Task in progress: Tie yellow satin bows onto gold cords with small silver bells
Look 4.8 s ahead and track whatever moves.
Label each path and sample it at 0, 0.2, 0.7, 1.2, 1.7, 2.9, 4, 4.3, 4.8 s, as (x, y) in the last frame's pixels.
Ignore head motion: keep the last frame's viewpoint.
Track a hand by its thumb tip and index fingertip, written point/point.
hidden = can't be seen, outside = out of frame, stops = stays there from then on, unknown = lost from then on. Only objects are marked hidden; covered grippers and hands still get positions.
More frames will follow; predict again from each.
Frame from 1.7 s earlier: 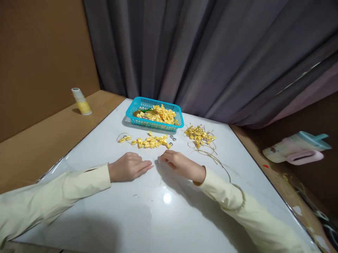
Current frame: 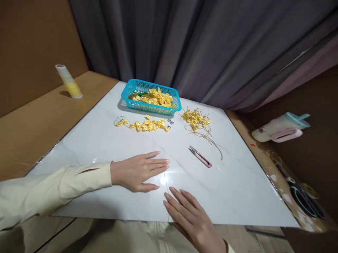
short thin gold cord: (166, 186) (166, 186) (166, 193) (182, 182) (178, 152) (175, 153) (177, 152) stops
left hand: (158, 189)/(171, 170) (157, 189)/(171, 170) (156, 194)/(174, 175) (196, 181)/(203, 184) (181, 148)/(176, 156) (180, 147)/(181, 151) (181, 148)/(184, 153) (180, 146)/(181, 150) (179, 153)/(182, 154)
right hand: (174, 219)/(164, 202) (170, 218)/(159, 212) (171, 224)/(168, 213) (194, 183)/(191, 179) (192, 149)/(189, 138) (190, 153)/(187, 150) (184, 150)/(183, 153) (183, 154)/(178, 154) (182, 154)/(180, 160)

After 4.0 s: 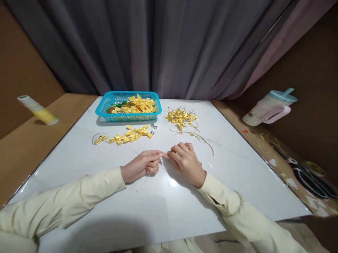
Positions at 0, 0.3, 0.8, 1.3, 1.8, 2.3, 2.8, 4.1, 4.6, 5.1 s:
left hand: (163, 154)/(167, 158) (161, 152)/(164, 156) (162, 159)/(166, 159) (164, 166)/(166, 164) (166, 157)/(166, 162) (163, 158)/(164, 161) (162, 157)/(162, 160) (164, 155)/(163, 159) (162, 159)/(163, 156) (163, 163)/(166, 154)
right hand: (169, 155)/(169, 158) (167, 160)/(163, 160) (165, 160)/(166, 166) (165, 159)/(168, 166) (164, 162)/(162, 165) (165, 160)/(169, 169) (167, 160)/(162, 160) (169, 161)/(161, 157) (169, 161)/(163, 161) (168, 163)/(160, 161)

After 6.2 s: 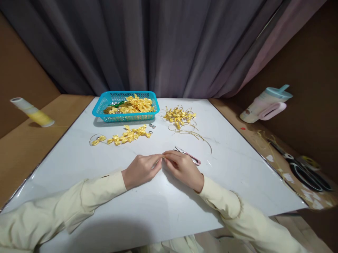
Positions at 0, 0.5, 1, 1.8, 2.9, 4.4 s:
left hand: (160, 161)/(164, 159) (162, 158)/(162, 160) (164, 157)/(162, 160) stops
right hand: (166, 159)/(160, 161) (166, 158)/(161, 162) (167, 158)/(163, 159) (170, 160)/(167, 159) (169, 158)/(167, 159) (170, 159)/(166, 156)

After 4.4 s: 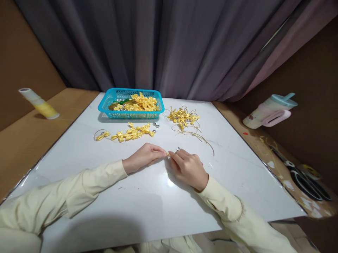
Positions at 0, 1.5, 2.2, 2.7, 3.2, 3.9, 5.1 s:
short thin gold cord: (168, 155) (168, 166) (162, 165) (172, 149) (171, 154) (168, 148) (173, 155)
left hand: (168, 155)/(168, 159) (168, 153)/(167, 161) (161, 161)/(164, 164) (177, 144)/(170, 151) (174, 151)/(166, 153) (170, 146)/(169, 152) (172, 162)/(173, 160)
right hand: (173, 159)/(169, 155) (182, 163)/(181, 166) (169, 164)/(166, 167) (173, 153)/(174, 155) (173, 155)/(174, 158) (170, 151)/(171, 160) (170, 155)/(176, 163)

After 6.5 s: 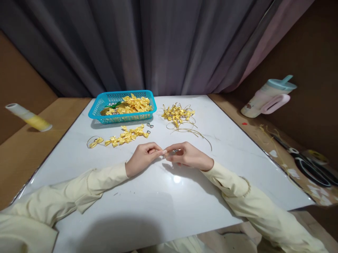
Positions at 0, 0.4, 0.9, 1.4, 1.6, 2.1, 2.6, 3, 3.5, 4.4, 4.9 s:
left hand: (165, 151)/(162, 156) (165, 151)/(161, 156) (166, 147)/(162, 153) (166, 147)/(162, 153) (163, 143)/(163, 152) (164, 154)/(166, 147) (164, 154)/(165, 149) (164, 156)/(165, 154) (163, 156)/(166, 159) stops

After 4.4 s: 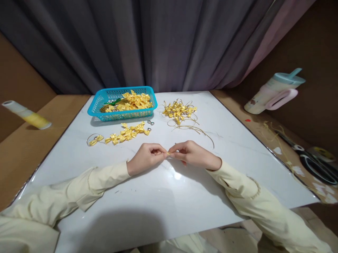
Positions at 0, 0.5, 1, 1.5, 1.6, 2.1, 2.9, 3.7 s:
left hand: (168, 155)/(167, 158) (167, 153)/(168, 157) (167, 154)/(168, 158) (168, 156)/(169, 159) (168, 156)/(169, 159) (169, 154)/(171, 157) (170, 155)/(173, 154) (170, 155)/(173, 155)
right hand: (172, 155)/(168, 158) (174, 153)/(169, 156) (175, 156)/(167, 157) (176, 156)/(167, 158) (176, 156)/(168, 159) (181, 157)/(172, 159) (178, 157)/(174, 157) (181, 156)/(176, 158)

